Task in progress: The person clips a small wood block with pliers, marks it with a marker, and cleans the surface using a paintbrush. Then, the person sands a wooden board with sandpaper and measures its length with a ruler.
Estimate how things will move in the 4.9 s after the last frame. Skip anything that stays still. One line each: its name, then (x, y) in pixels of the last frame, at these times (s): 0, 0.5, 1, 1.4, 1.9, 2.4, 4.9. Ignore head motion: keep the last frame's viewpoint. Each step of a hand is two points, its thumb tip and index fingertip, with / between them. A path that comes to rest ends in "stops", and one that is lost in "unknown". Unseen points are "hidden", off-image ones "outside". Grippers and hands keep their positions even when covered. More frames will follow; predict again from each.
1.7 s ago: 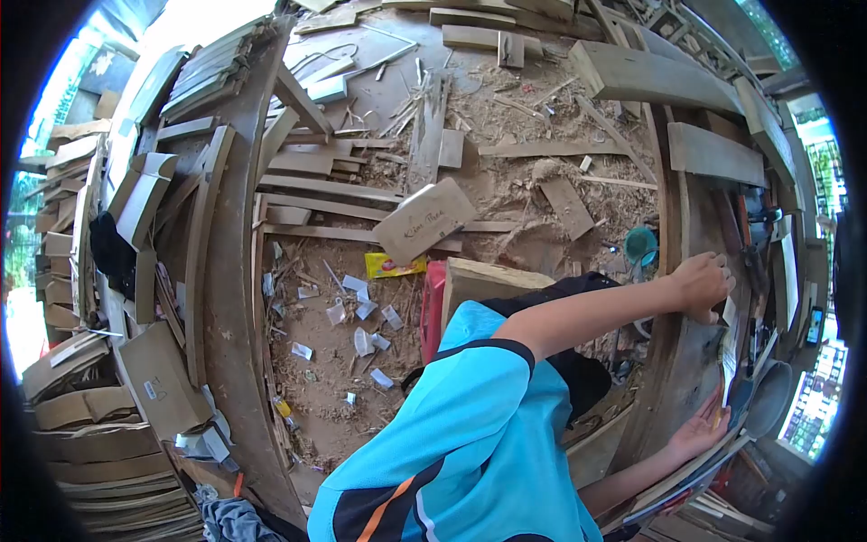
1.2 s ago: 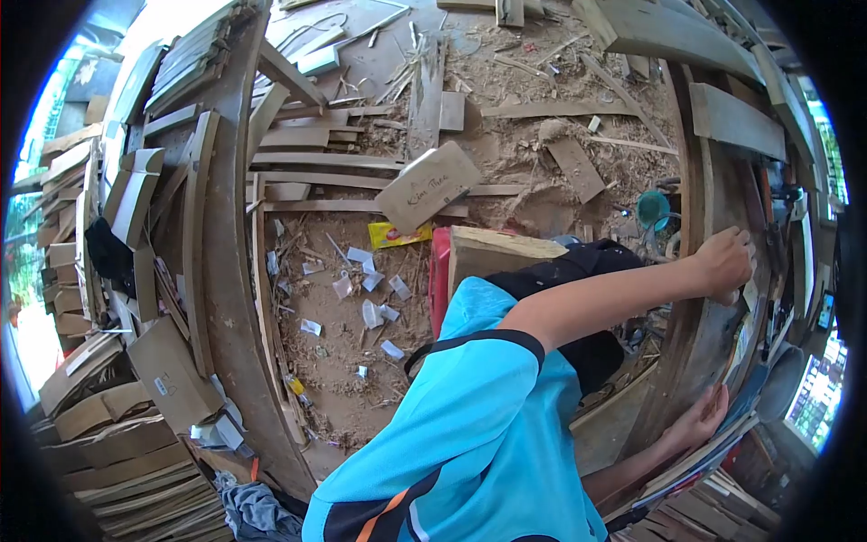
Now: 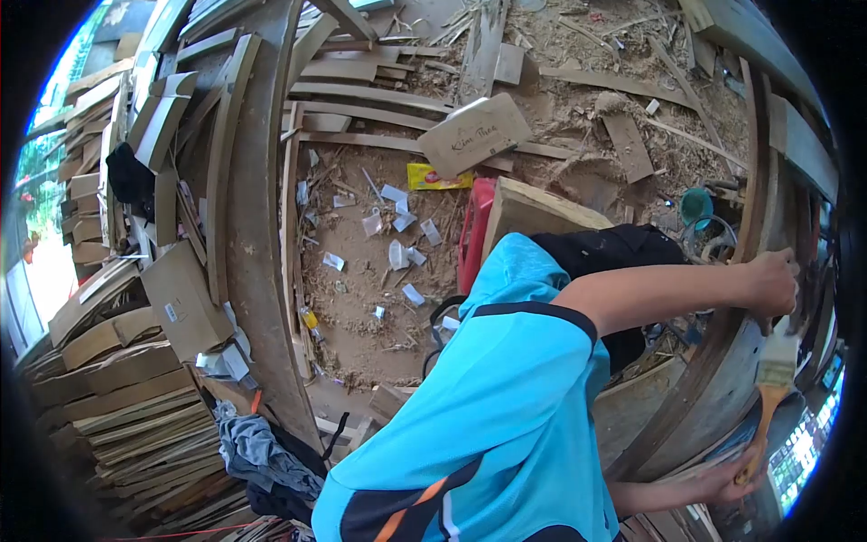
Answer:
paintbrush with orange handle: (771, 393) (708, 445) (788, 450) (742, 483) (707, 512) (686, 514) hidden
small wood block: hidden (810, 303) (811, 265) (808, 267) (785, 313) (778, 311) hidden
left hand: (762, 331)/(772, 307) (791, 315)/(809, 284) (796, 264)/(804, 243) (796, 267)/(804, 242) (770, 312)/(791, 295) (767, 307)/(785, 291) (796, 370)/(805, 341)
right hand: (758, 456)/(766, 456) (731, 475)/(747, 465) (746, 432)/(755, 425) (732, 485)/(734, 484) (690, 512)/(689, 511) (678, 486)/(686, 483) (762, 454)/(765, 443)

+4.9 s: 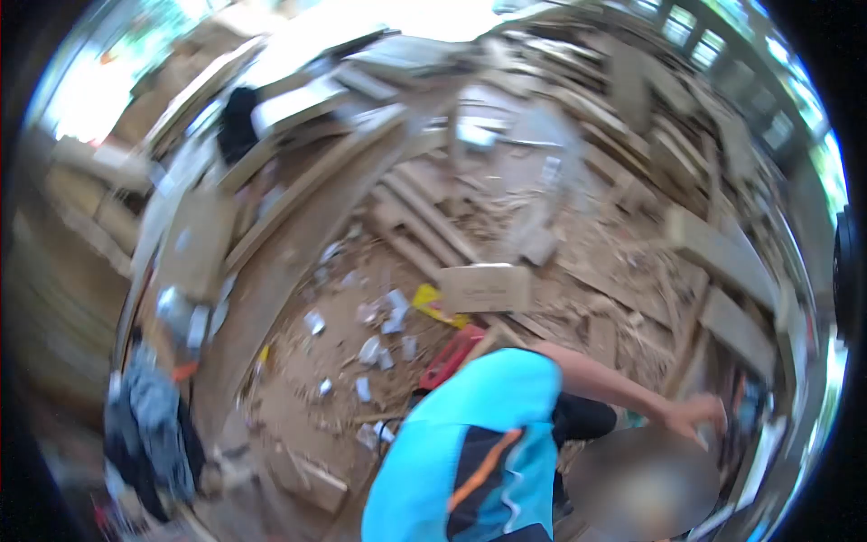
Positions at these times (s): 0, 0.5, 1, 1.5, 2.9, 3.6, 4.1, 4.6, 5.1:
paintbrush with orange handle: hidden (661, 513) outside outside outside stops
small wood block: hidden (697, 448) (697, 448) (697, 448) (681, 500) (687, 510) (692, 518) (692, 518) hidden
flat purple sandpaper sheet: (728, 443) (728, 443) (728, 443) (728, 443) (728, 443) (684, 492) (668, 484) (673, 483) (670, 505)
wide wooden board: (737, 335) (737, 335) (737, 335) (737, 335) (737, 335) (737, 335) (737, 335) (740, 332) (747, 383)
left hand: (705, 453)/(713, 441) (561, 494)/(563, 536) (596, 495)/(592, 531) (673, 485)/(683, 478) (675, 496)/(694, 485) (703, 490)/(707, 485) (698, 472)/(705, 470) (711, 335)/(734, 301) (752, 403)/(777, 347)
right hand: outside outside outside outside (663, 504)/(685, 503) (681, 513)/(708, 520) (681, 499)/(684, 487) (685, 498)/(684, 488) (683, 525)/(677, 515)

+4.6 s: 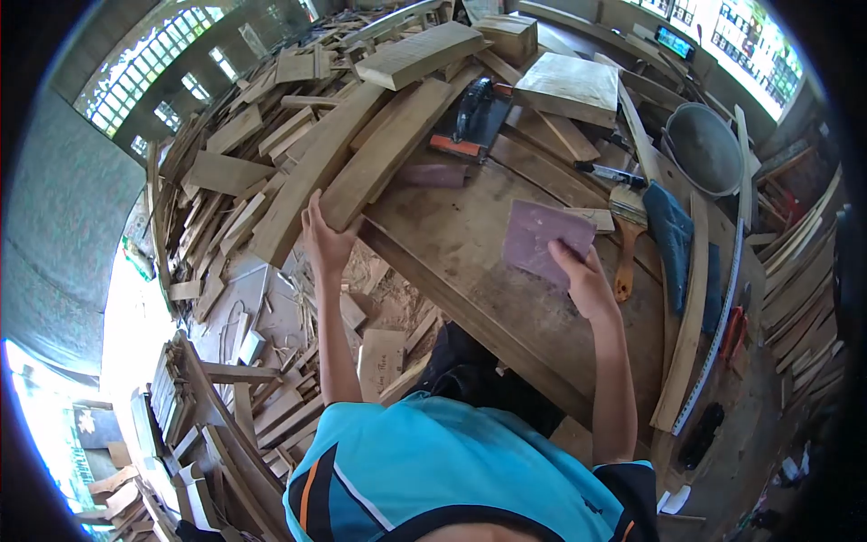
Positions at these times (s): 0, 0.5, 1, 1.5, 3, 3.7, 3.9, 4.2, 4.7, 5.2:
flat purple sandpaper sheet: (546, 241) (587, 228) (608, 214) (526, 248) (538, 271) (578, 240) (563, 275) (536, 322) (503, 343) (568, 224)
wide wooden board: (382, 152) (341, 232) (493, 288) (532, 274) (543, 269) (544, 270) (543, 270) (547, 272) (550, 265) (540, 281)
left hand: (361, 215)/(323, 189) (294, 293)/(226, 275) (448, 375)/(398, 354) (488, 385)/(454, 340) (502, 363)/(500, 348) (502, 370)/(485, 336) (502, 382)/(473, 321) (490, 385)/(475, 316) stops
right hand: (554, 239)/(547, 232) (609, 219)/(597, 222) (602, 236)/(603, 232) (526, 277)/(517, 264) (554, 259)/(548, 232) (542, 289)/(535, 255) (535, 329)/(527, 292) (525, 365)/(511, 326) (498, 379)/(488, 345) (551, 236)/(546, 198)

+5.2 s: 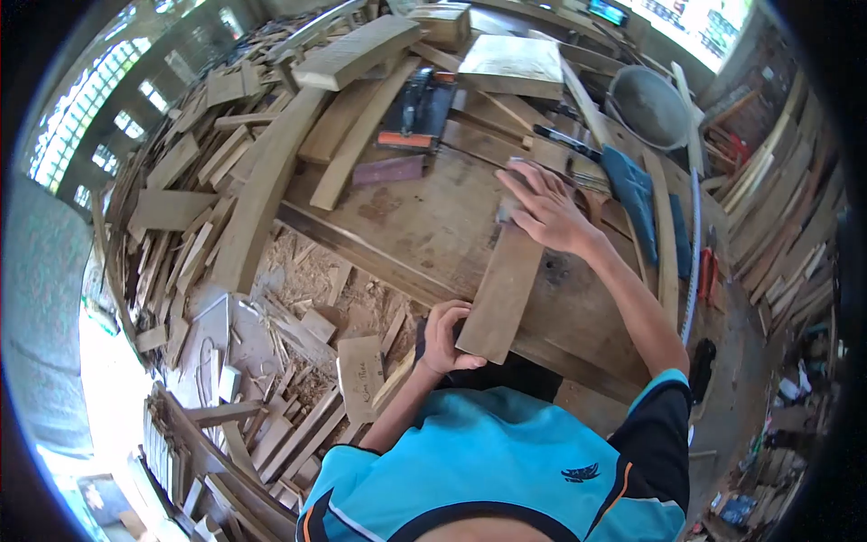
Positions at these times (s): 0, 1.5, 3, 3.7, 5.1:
flat purple sandpaper sheet: (531, 198) (540, 156) (444, 281) (455, 235) (404, 251)
wide wooden board: (515, 257) (519, 250) (487, 222) (457, 226) (475, 208)
left hand: (490, 364)/(465, 308) (489, 366)/(466, 312) (418, 301)/(355, 263) (372, 279)/(354, 258) (391, 273)/(344, 246)
right hand: (519, 212)/(508, 175) (515, 146)/(505, 126) (410, 289)/(394, 252) (424, 247)/(416, 213) (372, 238)/(372, 207)

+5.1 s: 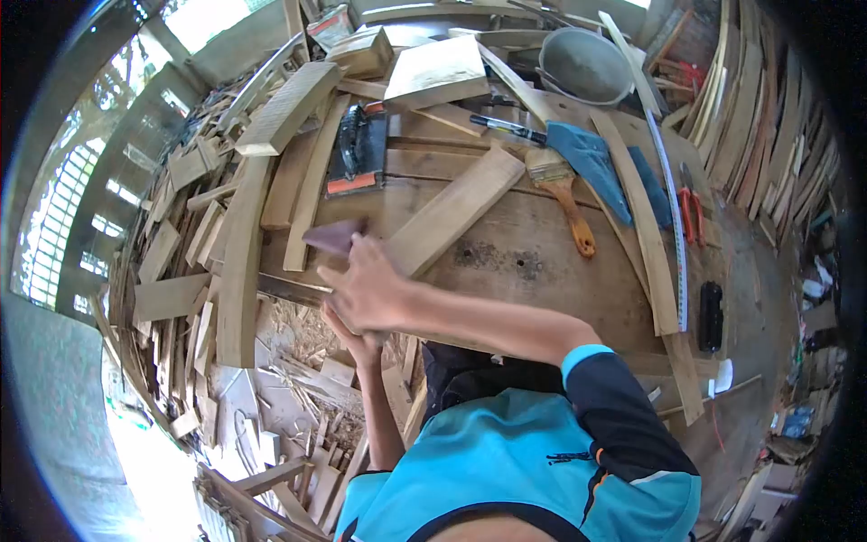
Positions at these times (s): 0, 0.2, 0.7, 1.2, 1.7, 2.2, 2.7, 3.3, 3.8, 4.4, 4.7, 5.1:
flat purple sandpaper sheet: (377, 291) (384, 296) (417, 222) (414, 227) (347, 284) (454, 188) (435, 207) (407, 278) (420, 229) (418, 237) (410, 217) (436, 176)
wide wooden board: (436, 228) (439, 227) (427, 236) (424, 237) (430, 230) (422, 235) (423, 233) (421, 235) (410, 241) (412, 237) stops
left hand: (373, 314)/(326, 300) (373, 316)/(324, 301) (387, 316)/(332, 299) (383, 318)/(326, 306) (375, 319)/(329, 304) (387, 314)/(333, 301) (382, 318)/(323, 303) (376, 320)/(324, 309) (358, 324)/(362, 318) (367, 324)/(325, 311) (374, 320)/(320, 313) (382, 316)/(331, 303)
right hand: (344, 289)/(336, 260) (350, 296)/(340, 267) (392, 233)/(384, 201) (390, 240)/(376, 214) (323, 297)/(312, 263) (415, 187)/(419, 152) (410, 211)/(406, 186) (376, 285)/(361, 251) (396, 240)/(385, 200) (395, 248)/(384, 199) (388, 206)/(379, 189) (421, 155)/(429, 133)

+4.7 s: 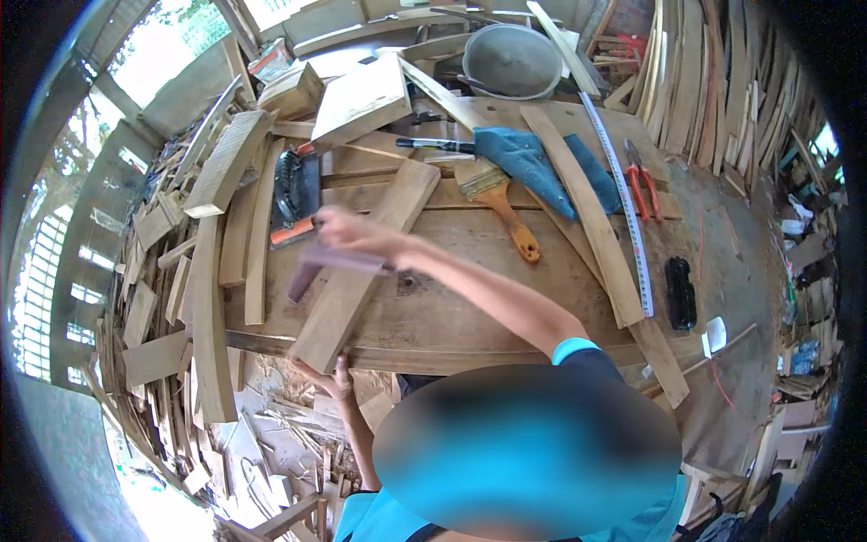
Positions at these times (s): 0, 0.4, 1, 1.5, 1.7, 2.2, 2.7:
flat purple sandpaper sheet: (345, 257) (369, 209) (281, 372) (395, 182) (365, 240) (484, 285) (484, 285)
wide wooden board: (363, 264) (362, 267) (364, 262) (364, 271) (363, 268) (360, 263) (383, 266)
left hand: (338, 358)/(288, 358) (342, 354)/(295, 348) (334, 358)/(304, 351) (345, 353)/(294, 351) (346, 353)/(297, 349) (370, 357)/(317, 351) (402, 376)/(367, 347)
right hand: (317, 255)/(312, 236) (348, 193)/(354, 168) (263, 358)/(248, 326) (369, 171)/(380, 138) (341, 234)/(331, 198) (522, 256)/(506, 242) (644, 254)/(645, 248)

